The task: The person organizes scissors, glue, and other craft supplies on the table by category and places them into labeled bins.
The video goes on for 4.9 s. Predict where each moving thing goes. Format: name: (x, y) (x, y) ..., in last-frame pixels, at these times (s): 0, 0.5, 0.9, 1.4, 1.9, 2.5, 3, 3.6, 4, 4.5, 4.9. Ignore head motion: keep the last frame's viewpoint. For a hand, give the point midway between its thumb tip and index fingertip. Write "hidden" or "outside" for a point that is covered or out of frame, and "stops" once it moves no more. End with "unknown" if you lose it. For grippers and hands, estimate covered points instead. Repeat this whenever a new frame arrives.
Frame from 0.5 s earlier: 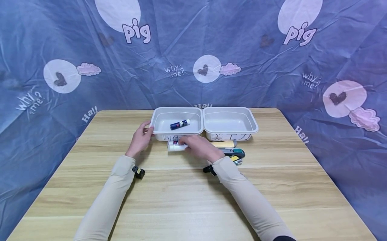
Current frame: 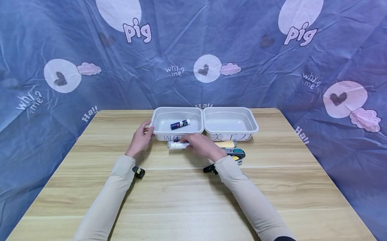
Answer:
white glue stick: (179, 145) (179, 144) (180, 143) (182, 140) (184, 137) (186, 135) (188, 132) (191, 130) (193, 128) (196, 126) (197, 127)
right hand: (187, 147) (187, 145) (188, 143) (189, 142) (190, 139) (192, 137) (194, 135) (197, 132) (200, 131) (203, 129) (203, 129)

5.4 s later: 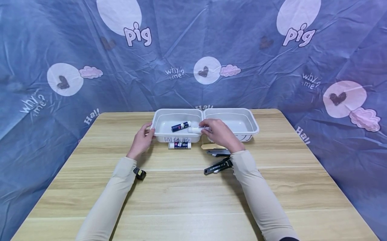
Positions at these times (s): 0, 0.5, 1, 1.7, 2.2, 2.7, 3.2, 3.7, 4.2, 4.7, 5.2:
blue and white glue stick: (180, 145) (180, 145) (180, 145) (180, 145) (180, 145) (180, 145) (180, 146) (180, 148) (180, 154) stops
right hand: (204, 129) (204, 128) (202, 130) (194, 135) (191, 140) (190, 144) (189, 147) (189, 150) (188, 156) stops

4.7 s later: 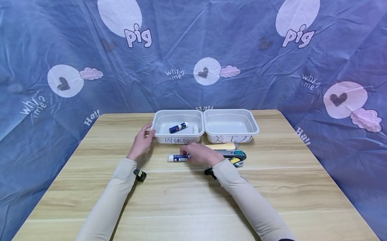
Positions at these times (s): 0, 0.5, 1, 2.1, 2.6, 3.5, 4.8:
blue and white glue stick: (179, 158) (179, 157) (180, 155) (181, 150) (181, 148) (182, 144) (188, 138)
right hand: (187, 161) (188, 158) (190, 156) (191, 150) (190, 149) (192, 146) (196, 140)

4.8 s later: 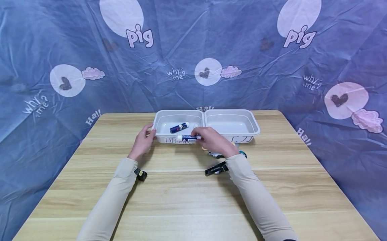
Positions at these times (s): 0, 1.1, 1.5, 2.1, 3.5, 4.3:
blue and white glue stick: (189, 138) (192, 134) (194, 133) (197, 130) (201, 130) (183, 131)
right hand: (197, 140) (200, 136) (203, 135) (206, 132) (210, 131) (210, 131)

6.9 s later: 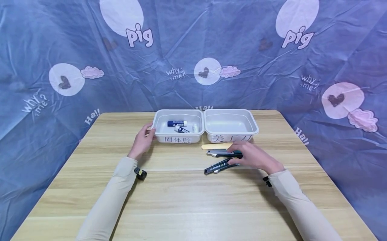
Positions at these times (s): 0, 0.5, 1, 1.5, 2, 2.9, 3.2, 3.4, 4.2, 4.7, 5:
black and yellow utility knife: (223, 165) (222, 165) (223, 165) (222, 165) (222, 163) (219, 153) (218, 148) (218, 144) (219, 134) (222, 133) (224, 131)
right hand: (232, 159) (231, 164) (231, 165) (232, 166) (231, 165) (229, 154) (228, 150) (228, 147) (229, 137) (232, 135) (235, 133)

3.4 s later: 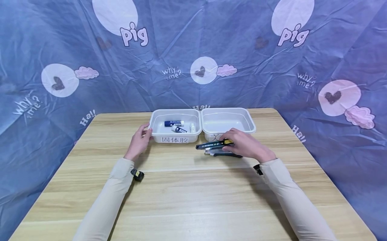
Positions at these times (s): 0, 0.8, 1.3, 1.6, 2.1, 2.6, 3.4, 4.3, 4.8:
black and yellow utility knife: (215, 144) (216, 134) (219, 132) (222, 130) (226, 128) (226, 127) (227, 127) (228, 127) hidden
right hand: (225, 146) (226, 136) (229, 134) (232, 132) (235, 130) (237, 129) (239, 128) stops

